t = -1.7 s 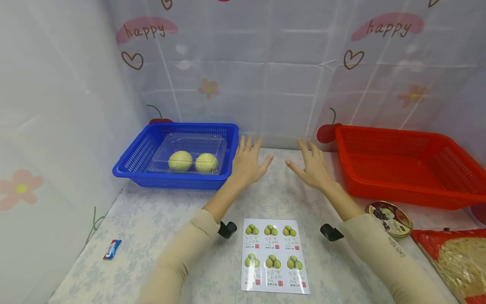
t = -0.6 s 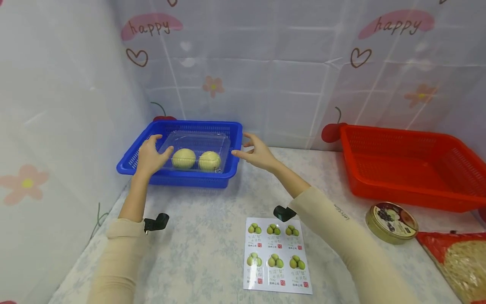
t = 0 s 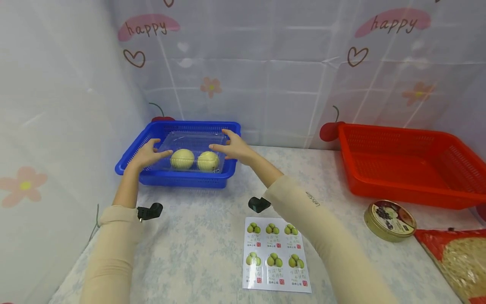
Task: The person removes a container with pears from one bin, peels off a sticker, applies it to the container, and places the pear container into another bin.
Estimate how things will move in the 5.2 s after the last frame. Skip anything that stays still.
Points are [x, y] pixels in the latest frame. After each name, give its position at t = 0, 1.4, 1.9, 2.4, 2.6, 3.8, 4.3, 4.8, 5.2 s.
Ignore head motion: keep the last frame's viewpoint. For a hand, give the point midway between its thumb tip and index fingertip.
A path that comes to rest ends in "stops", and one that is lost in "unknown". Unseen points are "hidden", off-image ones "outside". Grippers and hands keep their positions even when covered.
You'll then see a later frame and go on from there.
clear plastic container with two pears: [191, 153] [191, 150] [184, 144] [183, 133] [189, 130] [237, 129] [266, 135] [281, 145] [289, 158]
left hand: [167, 145] [167, 148] [159, 140] [154, 131] [157, 127] [201, 131] [227, 139] [244, 150] [252, 162]
right hand: [218, 138] [213, 151] [212, 139] [220, 132] [226, 130] [280, 135] [309, 139] [328, 151] [335, 163]

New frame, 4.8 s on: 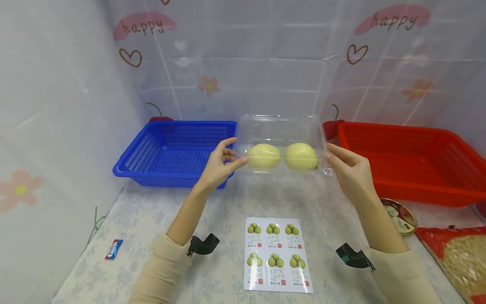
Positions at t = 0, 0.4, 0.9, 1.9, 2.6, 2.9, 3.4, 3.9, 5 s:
clear plastic container with two pears: [282, 145] [290, 157] [291, 170] [287, 173] stops
left hand: [244, 150] [252, 162] [258, 176] [260, 177] [258, 190] [268, 209] [270, 217] [271, 224] [270, 229]
right hand: [328, 150] [335, 162] [334, 173] [326, 178] [330, 181] [310, 198] [288, 216] [283, 223] [280, 227]

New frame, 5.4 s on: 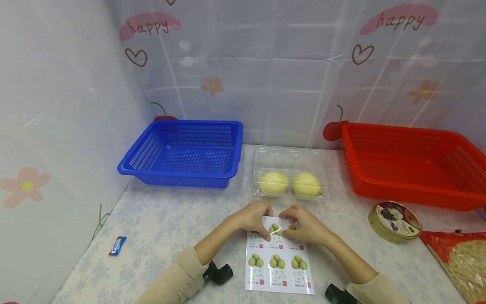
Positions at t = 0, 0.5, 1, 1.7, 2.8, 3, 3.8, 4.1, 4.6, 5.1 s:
left hand: [273, 230] [273, 228] [272, 226] [273, 224] [277, 220] [277, 219] [277, 213] [277, 212] [275, 213] [274, 209]
right hand: [283, 226] [286, 221] [284, 222] [281, 223] [280, 221] [280, 221] [279, 217] [282, 216] [283, 212] [281, 211]

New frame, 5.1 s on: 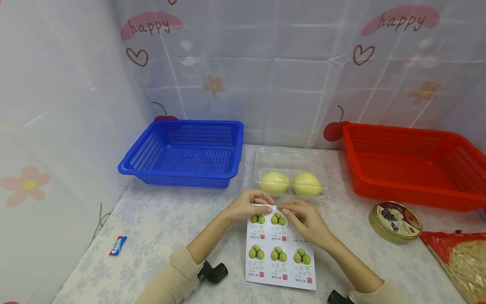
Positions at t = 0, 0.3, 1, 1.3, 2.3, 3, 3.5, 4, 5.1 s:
pear label sticker: [278, 226] [277, 226] [276, 228] [276, 231] [289, 198] [293, 178] [293, 166] stops
left hand: [275, 209] [274, 208] [273, 208] [272, 208] [273, 212] [273, 182] [271, 177] [268, 175] [268, 175]
right hand: [282, 211] [282, 215] [282, 222] [281, 226] [299, 193] [302, 173] [303, 161] [301, 159] [298, 159]

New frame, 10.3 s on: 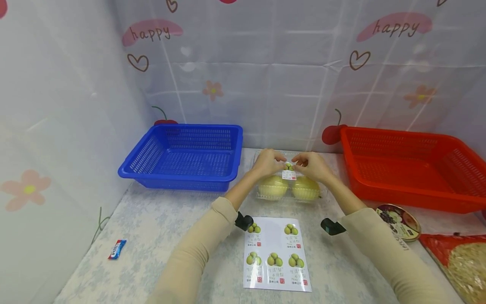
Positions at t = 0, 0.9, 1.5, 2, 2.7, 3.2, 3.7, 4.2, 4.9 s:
clear plastic container with two pears: [289, 177] [289, 177] [289, 177] [290, 178] [290, 178] [291, 173] [298, 160] [314, 149] [356, 139]
pear label sticker: [289, 171] [288, 169] [289, 170] [289, 170] [289, 170] [291, 166] [297, 153] [313, 141] [357, 129]
left hand: [289, 163] [287, 170] [268, 166] [265, 172] [265, 173] [265, 169] [270, 157] [284, 147] [326, 140]
right hand: [296, 165] [294, 170] [318, 165] [322, 172] [321, 175] [325, 169] [335, 156] [355, 143] [403, 130]

